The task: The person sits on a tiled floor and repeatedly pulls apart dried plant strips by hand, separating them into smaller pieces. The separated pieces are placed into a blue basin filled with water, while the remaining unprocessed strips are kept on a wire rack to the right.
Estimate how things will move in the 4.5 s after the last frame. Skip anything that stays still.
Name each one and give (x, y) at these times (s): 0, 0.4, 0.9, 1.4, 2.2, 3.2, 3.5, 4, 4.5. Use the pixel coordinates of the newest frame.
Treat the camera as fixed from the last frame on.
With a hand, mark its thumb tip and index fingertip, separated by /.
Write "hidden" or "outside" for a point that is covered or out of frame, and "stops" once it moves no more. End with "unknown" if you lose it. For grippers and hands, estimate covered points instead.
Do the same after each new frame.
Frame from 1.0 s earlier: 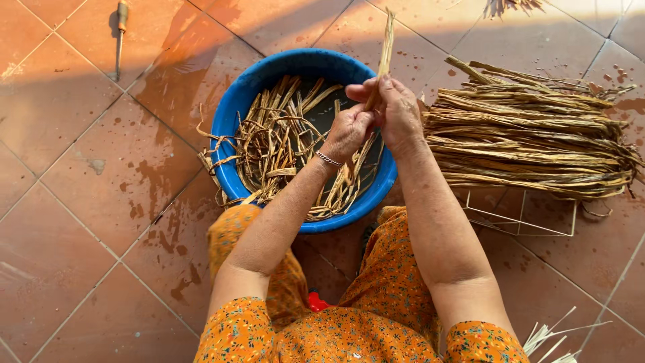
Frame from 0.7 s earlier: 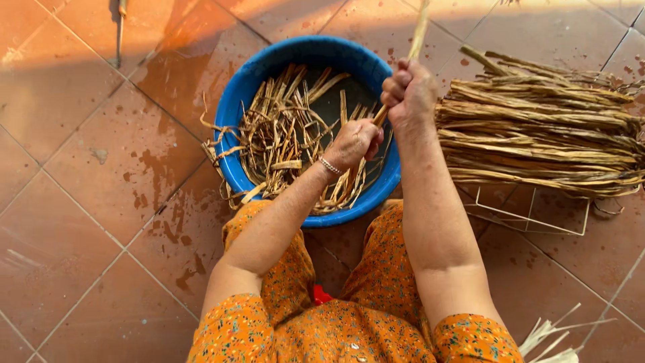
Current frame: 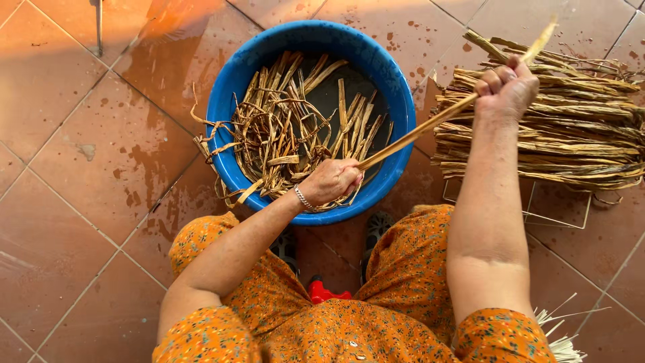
long dried plant strip: (428, 124) (444, 140) (446, 155) (414, 135) (405, 135) (403, 110) (411, 128) (419, 149) (413, 154)
long dried plant strip: hidden hidden hidden hidden (380, 94) (401, 109) (407, 124) (413, 142) (406, 151)
left hand: (357, 167)/(354, 184) (339, 186)/(337, 195) (311, 193)/(309, 201) (298, 165)/(304, 162) (360, 124)/(366, 117) (391, 124)/(391, 131) (383, 155)/(383, 163) (360, 189)/(357, 195) (332, 183)/(335, 185)
right hand: (518, 61)/(510, 58) (571, 85)/(563, 79) (596, 118)/(586, 108) (454, 84)/(451, 74) (411, 57)/(404, 63) (434, 54)/(429, 60) (460, 65)/(457, 70) (516, 82)/(515, 87) (536, 84)/(532, 92)

